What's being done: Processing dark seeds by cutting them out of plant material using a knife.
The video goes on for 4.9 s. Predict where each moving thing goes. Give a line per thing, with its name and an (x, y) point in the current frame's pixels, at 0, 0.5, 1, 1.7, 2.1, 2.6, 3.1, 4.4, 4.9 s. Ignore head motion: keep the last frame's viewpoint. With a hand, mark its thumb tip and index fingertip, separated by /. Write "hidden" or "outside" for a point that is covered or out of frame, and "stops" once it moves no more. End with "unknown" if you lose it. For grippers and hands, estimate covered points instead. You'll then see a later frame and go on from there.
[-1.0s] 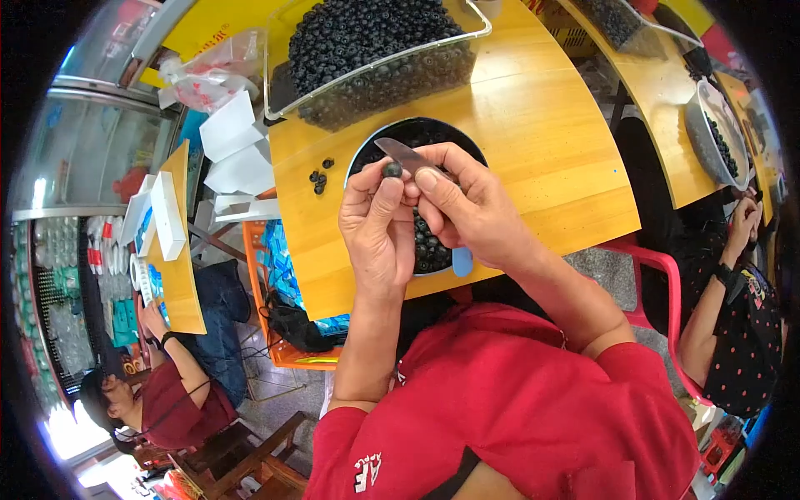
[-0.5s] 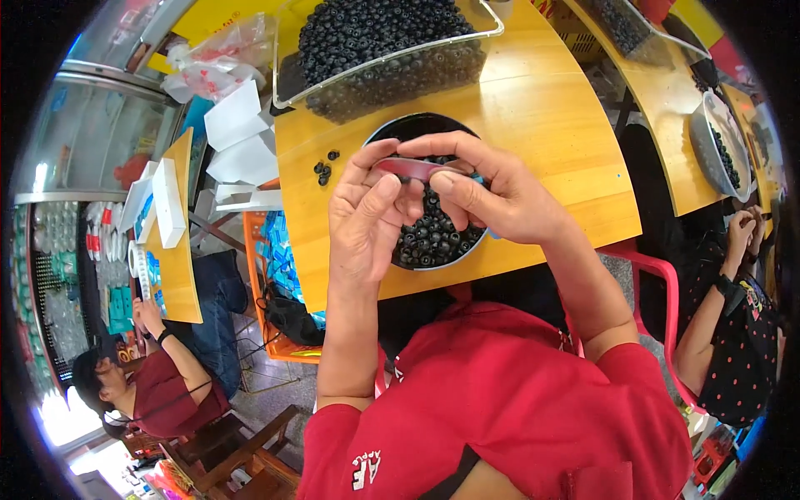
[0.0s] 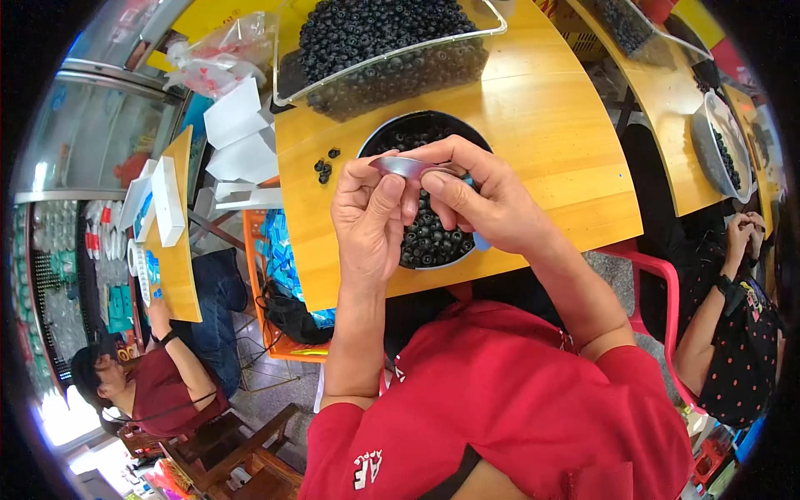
left hand: (384, 178)/(386, 159) (384, 176)/(383, 163) (385, 176)/(390, 161) (398, 179)/(399, 168) (399, 180)/(401, 165) (393, 190)/(395, 162) (392, 193)/(396, 168) (385, 198)/(392, 170) (386, 195)/(390, 160)

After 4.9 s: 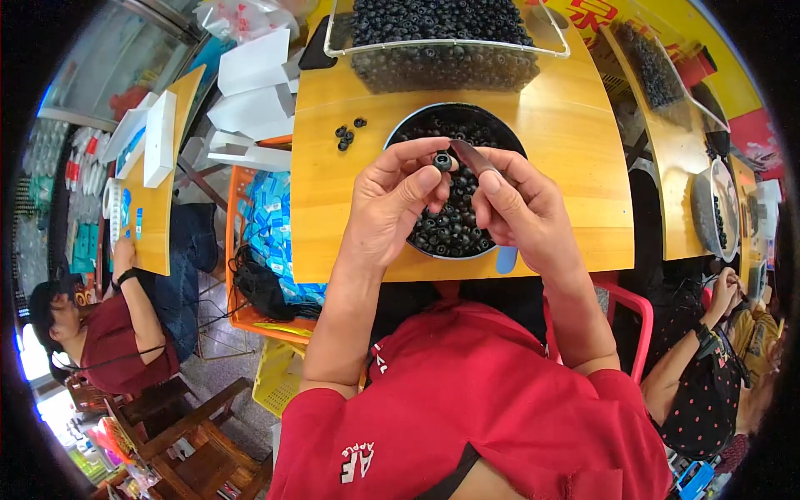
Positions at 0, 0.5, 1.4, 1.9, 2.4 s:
small knife with blue handle: (482, 170) (476, 172) (504, 164) (515, 168) (529, 158)
dark round seed: (442, 161) (448, 164) (479, 167) (495, 168) (511, 155)
left hand: (431, 173)/(439, 140) (441, 173)/(438, 150) (462, 189)/(469, 152) (369, 131)/(359, 114) (356, 122)/(345, 134)
right hand: (491, 174)/(468, 152) (485, 182)/(464, 164) (492, 166)/(480, 167) (513, 166)/(501, 167) (527, 152)/(510, 155)

